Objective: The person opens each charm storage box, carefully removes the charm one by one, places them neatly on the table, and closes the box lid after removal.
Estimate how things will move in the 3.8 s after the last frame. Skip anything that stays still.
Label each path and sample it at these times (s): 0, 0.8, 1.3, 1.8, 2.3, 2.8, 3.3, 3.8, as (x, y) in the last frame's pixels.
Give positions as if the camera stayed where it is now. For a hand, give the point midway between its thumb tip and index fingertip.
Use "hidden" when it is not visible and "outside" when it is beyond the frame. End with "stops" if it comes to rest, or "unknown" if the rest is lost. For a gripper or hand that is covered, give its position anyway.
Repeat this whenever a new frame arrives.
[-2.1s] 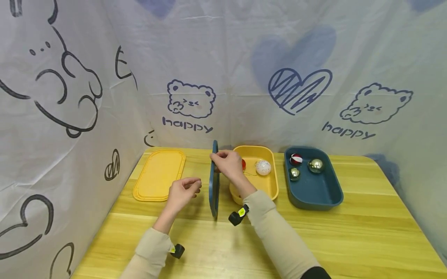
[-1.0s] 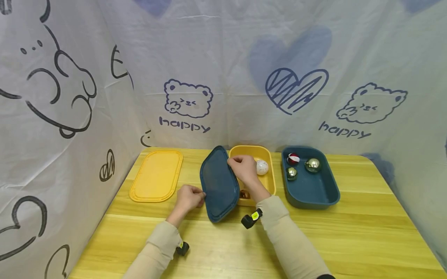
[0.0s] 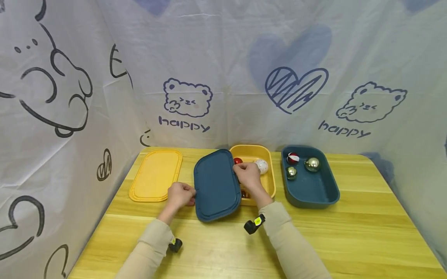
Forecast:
dark blue box lid: (217, 185) (198, 180) (196, 183) (195, 185) stops
left hand: (195, 190) (177, 178) (177, 181) (176, 180) (177, 181) (177, 182) (181, 183) (190, 200)
right hand: (232, 166) (216, 170) (215, 172) (214, 175) (215, 175) (214, 177) (210, 184) (212, 201)

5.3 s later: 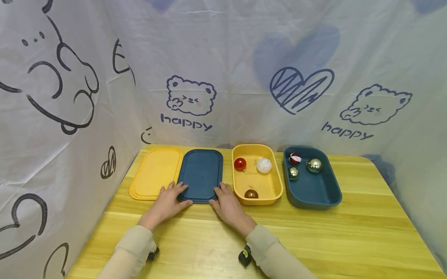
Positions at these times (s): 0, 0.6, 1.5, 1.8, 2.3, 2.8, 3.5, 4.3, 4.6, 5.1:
bronze ball ornament: (251, 195) (251, 195) (251, 195) (251, 195) (251, 195) (251, 195) (251, 195) (248, 190) (248, 189) (251, 184)
left hand: (190, 191) (191, 188) (191, 188) (192, 179) (212, 169) (227, 169) (236, 169) stops

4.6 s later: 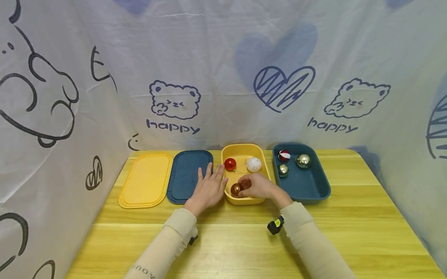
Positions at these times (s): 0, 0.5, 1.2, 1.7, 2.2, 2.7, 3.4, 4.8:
bronze ball ornament: (237, 190) (240, 184) (242, 188) (242, 202) (239, 221) (239, 231) stops
right hand: (236, 187) (239, 182) (241, 187) (240, 200) (238, 217) (238, 225) (238, 228) (238, 168)

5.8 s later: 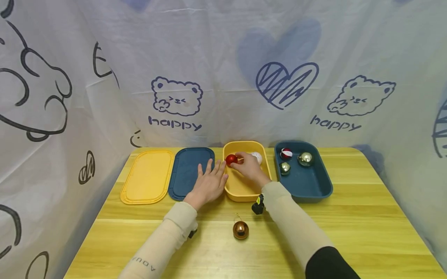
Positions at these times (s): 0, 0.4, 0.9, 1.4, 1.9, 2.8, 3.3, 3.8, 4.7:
red ball ornament: (231, 160) (231, 160) (232, 160) (234, 158) (242, 162) (254, 189) (257, 206) (260, 219) (264, 222)
right hand: (231, 158) (231, 157) (232, 158) (234, 157) (241, 161) (254, 188) (256, 204) (258, 216) (262, 217)

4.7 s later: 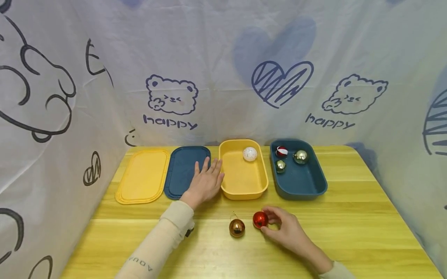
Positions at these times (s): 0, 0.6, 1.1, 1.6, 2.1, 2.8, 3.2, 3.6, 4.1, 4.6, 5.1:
right hand: (258, 215) (257, 216) (257, 216) (259, 210) (260, 198) (255, 174) (256, 163) (253, 156) (251, 153) (247, 149) (245, 148)

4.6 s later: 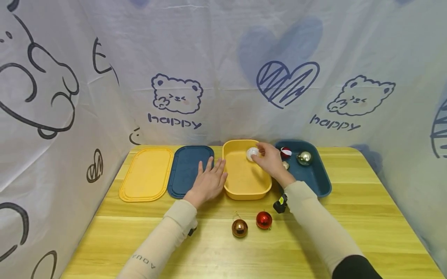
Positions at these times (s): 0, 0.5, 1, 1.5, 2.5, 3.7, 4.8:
white ball ornament: (253, 154) (252, 154) (249, 156) (247, 154) (244, 151) (244, 148) (263, 166)
right hand: (251, 150) (249, 148) (248, 150) (244, 150) (241, 150) (243, 148) (261, 166)

